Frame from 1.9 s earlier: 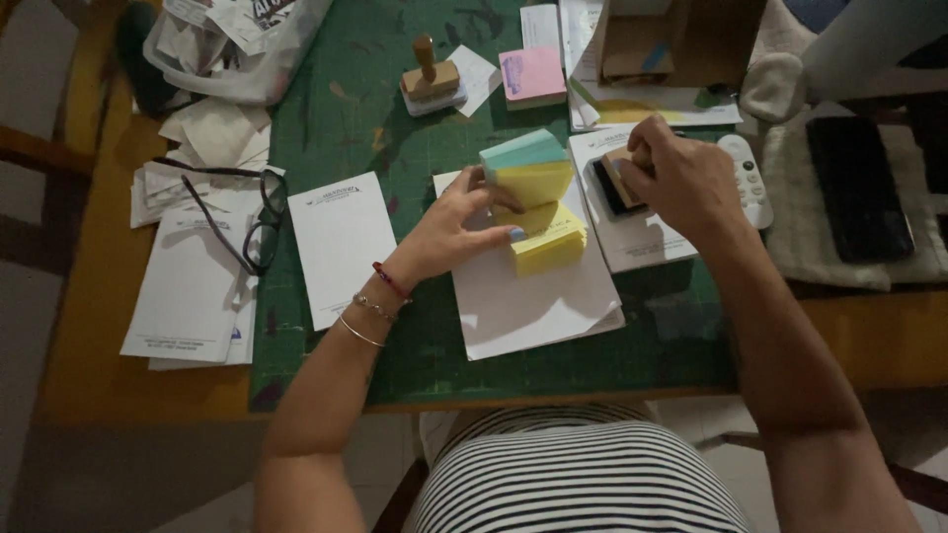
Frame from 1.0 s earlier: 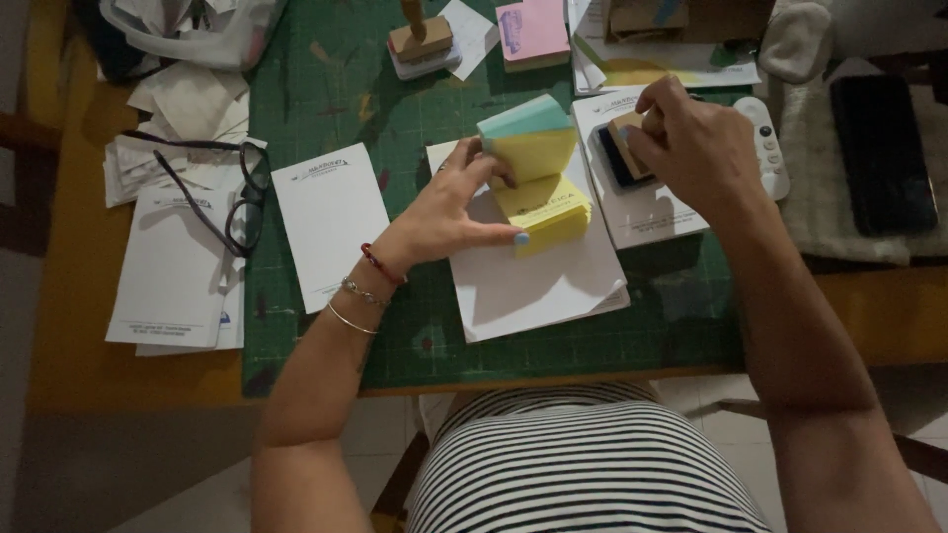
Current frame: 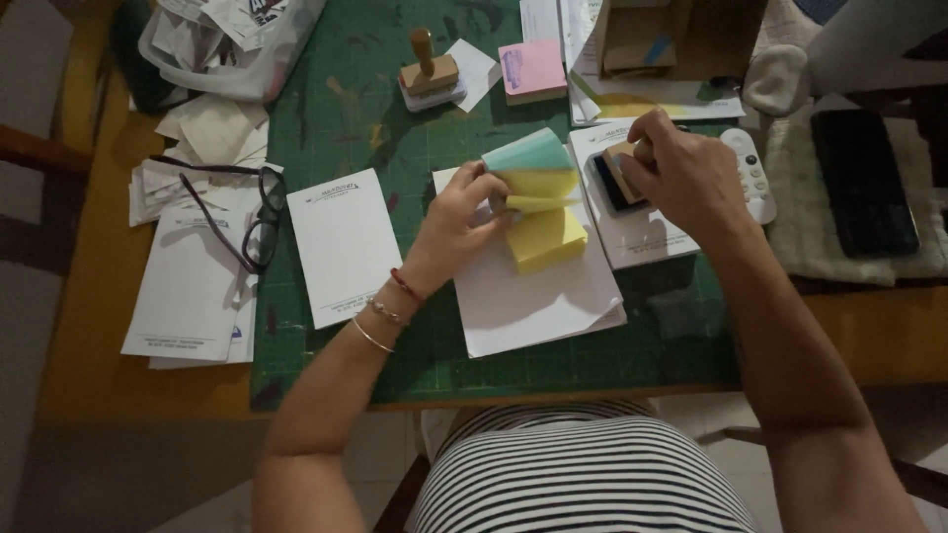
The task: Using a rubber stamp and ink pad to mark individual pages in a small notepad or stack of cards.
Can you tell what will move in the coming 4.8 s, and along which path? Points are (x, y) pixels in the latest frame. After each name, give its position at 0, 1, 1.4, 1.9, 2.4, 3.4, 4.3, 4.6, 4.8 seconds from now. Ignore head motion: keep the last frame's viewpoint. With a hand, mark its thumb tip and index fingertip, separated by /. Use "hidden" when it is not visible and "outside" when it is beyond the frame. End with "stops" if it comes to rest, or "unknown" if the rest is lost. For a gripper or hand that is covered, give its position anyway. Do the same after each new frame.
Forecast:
wooden rubber stamp: (627, 170) (624, 173) (629, 163) (541, 240) (538, 238) (625, 175) stops
left hand: (515, 212)/(514, 197) (502, 207)/(518, 193) (497, 208)/(525, 188) (505, 211)/(523, 191) (505, 206)/(528, 191) (506, 193)/(529, 181) (506, 200)/(527, 192) (531, 248)/(524, 201) (530, 263)/(522, 205)
right hand: (627, 159)/(635, 134) (625, 156)/(643, 147) (634, 158)/(663, 128) (543, 240)/(541, 220) (536, 241)/(544, 226) (628, 151)/(642, 148) stops

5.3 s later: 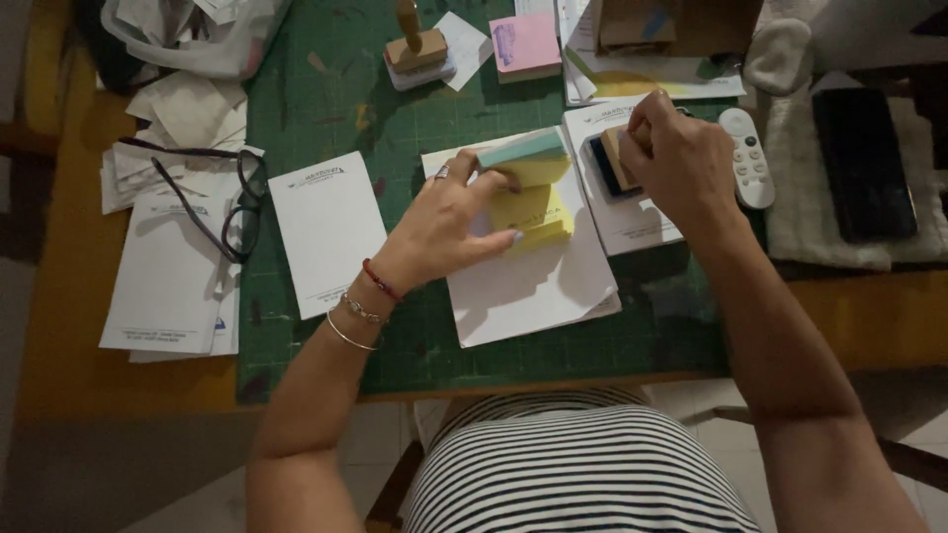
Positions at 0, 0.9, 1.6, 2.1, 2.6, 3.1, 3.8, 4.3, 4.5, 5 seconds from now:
wooden rubber stamp: (621, 158) (620, 156) (622, 156) (620, 158) (564, 203) (528, 227) (534, 224) (628, 151) stops
left hand: (517, 235)/(512, 190) (499, 186)/(505, 157) (508, 184)/(513, 187) (492, 186)/(513, 174) (505, 214)/(510, 171) (510, 217)/(511, 169) (507, 201)/(518, 183) (507, 211)/(518, 181) (514, 216)/(518, 184) (520, 242)/(521, 182)
right hand: (625, 130)/(643, 127) (628, 135)/(638, 126) (622, 134)/(635, 122) (619, 133)/(638, 129) (579, 200)/(576, 179) (528, 231)/(538, 211) (535, 233)/(548, 209) (636, 126)/(654, 127) (620, 131)/(641, 132) (628, 119)/(652, 125)

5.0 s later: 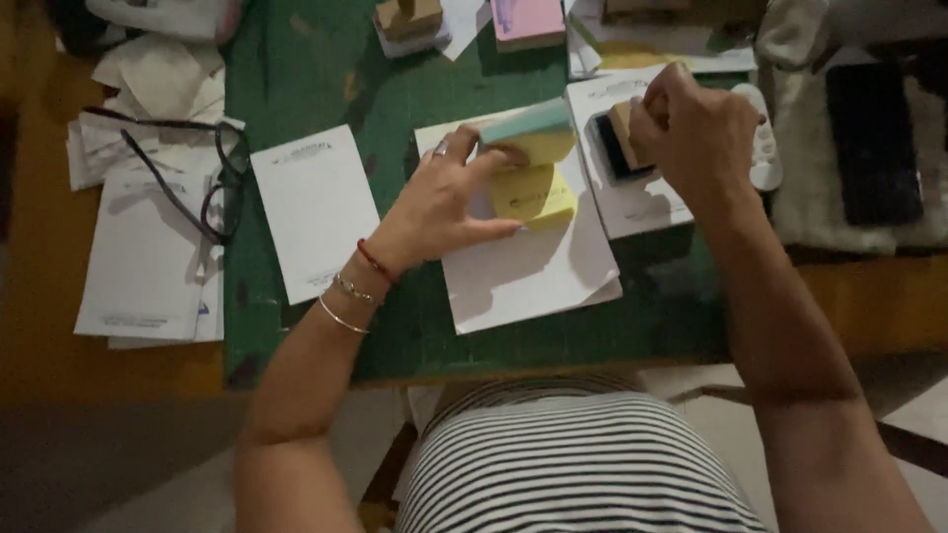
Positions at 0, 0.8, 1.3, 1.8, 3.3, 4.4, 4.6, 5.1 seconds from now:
wooden rubber stamp: (630, 135) (630, 131) (627, 138) (584, 180) (534, 208) (628, 139) (626, 139) (638, 132)
left hand: (519, 226)/(521, 162) (510, 175)/(505, 162) (498, 163)/(500, 168) (501, 184)/(523, 152) (507, 185)/(526, 154) (499, 198)/(525, 159) stops
right hand: (633, 96)/(659, 103) (635, 97)/(659, 105) (628, 103)/(654, 109) (598, 179)/(606, 160) (539, 209)/(537, 181) (636, 114)/(655, 109) (630, 115)/(651, 104) (639, 108)/(662, 91)

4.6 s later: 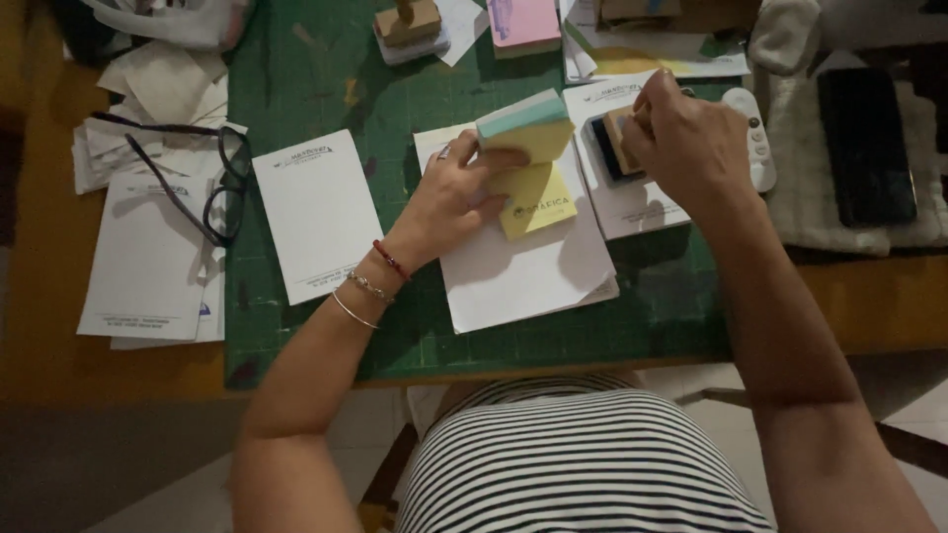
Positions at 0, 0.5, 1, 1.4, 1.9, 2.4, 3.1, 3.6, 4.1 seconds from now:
wooden rubber stamp: (624, 139) (635, 133) (654, 124) (652, 125) (616, 141) (619, 138) (616, 142) (616, 140) (627, 129)
left hand: (499, 198)/(522, 160) (498, 197)/(522, 154) (499, 191)/(523, 135) (503, 195)/(522, 133) (500, 196)/(523, 138) (510, 194)/(525, 157) (519, 206)/(521, 164) (526, 226)/(524, 171) (519, 225)/(524, 165)
right hand: (627, 116)/(647, 104) (636, 109)/(659, 92) (662, 95)/(678, 83) (660, 95)/(677, 86) (620, 102)/(635, 114) (615, 100)/(637, 109) (609, 111)/(633, 109) (613, 110)/(633, 110) (631, 96)/(654, 98)

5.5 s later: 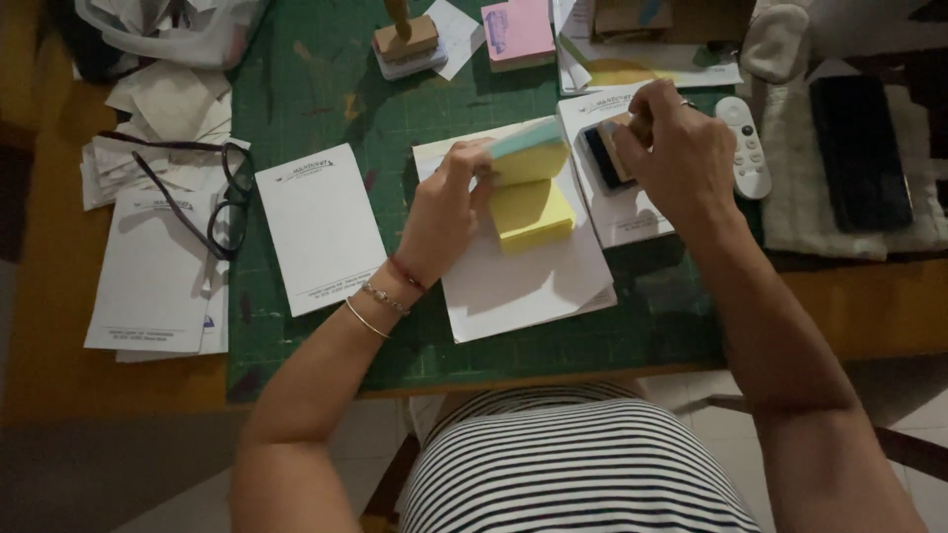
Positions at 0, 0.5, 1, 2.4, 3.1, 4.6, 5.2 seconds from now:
small yellow and teal notepad: (527, 185) (522, 177) (519, 169) (519, 163) (522, 173) stops
wooden rubber stamp: (622, 147) (630, 131) (532, 214) (526, 219) (630, 142) (620, 149) (616, 148)
left hand: (493, 179)/(489, 157) (494, 185)/(511, 169) (497, 198)/(522, 169) (502, 199)/(517, 172) (492, 195)/(521, 169) (495, 190)/(523, 162) (495, 192)/(523, 162)
right hand: (618, 122)/(640, 110) (659, 115)/(672, 102) (537, 212)/(538, 195) (527, 219)/(528, 202) (635, 113)/(657, 107) (616, 120)/(641, 114) (609, 114)/(634, 112)

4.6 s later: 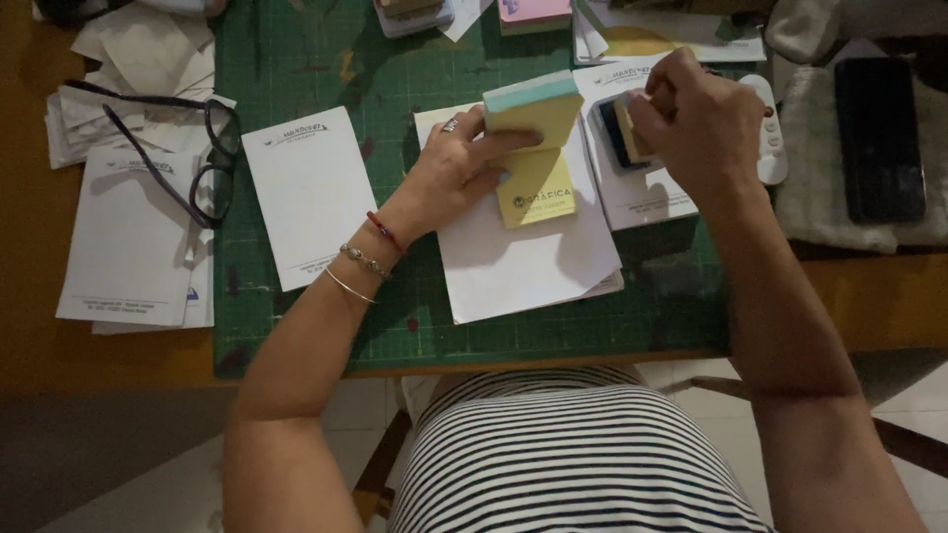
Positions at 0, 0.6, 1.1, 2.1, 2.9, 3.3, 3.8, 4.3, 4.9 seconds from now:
small yellow and teal notepad: (533, 150) (532, 146) (536, 148) (543, 174) (546, 172) (546, 175) (548, 176) (549, 174) (546, 169)
wooden rubber stamp: (635, 126) (632, 125) (630, 127) (679, 89) (775, 11) (752, 70) (775, 17) (664, 119) (654, 114)
ink pad tin with hinged lid: (622, 136) (622, 136) (622, 136) (622, 136) (622, 136) (652, 132) (657, 131) (630, 128) (616, 125)
left hand: (502, 165)/(534, 135) (502, 167)/(534, 135) (504, 165)/(529, 136) (525, 192)/(511, 196) (527, 192)/(520, 188) (527, 193)/(521, 186) (532, 194)/(532, 187) stops
right hand: (634, 93)/(661, 89) (627, 87)/(654, 86) (635, 84)/(652, 97) (723, 38)/(722, 54) (772, 64)/(764, 32) (742, 104)/(733, 82) (756, 54)/(742, 48) (623, 165)/(675, 134) (634, 152)/(664, 127)

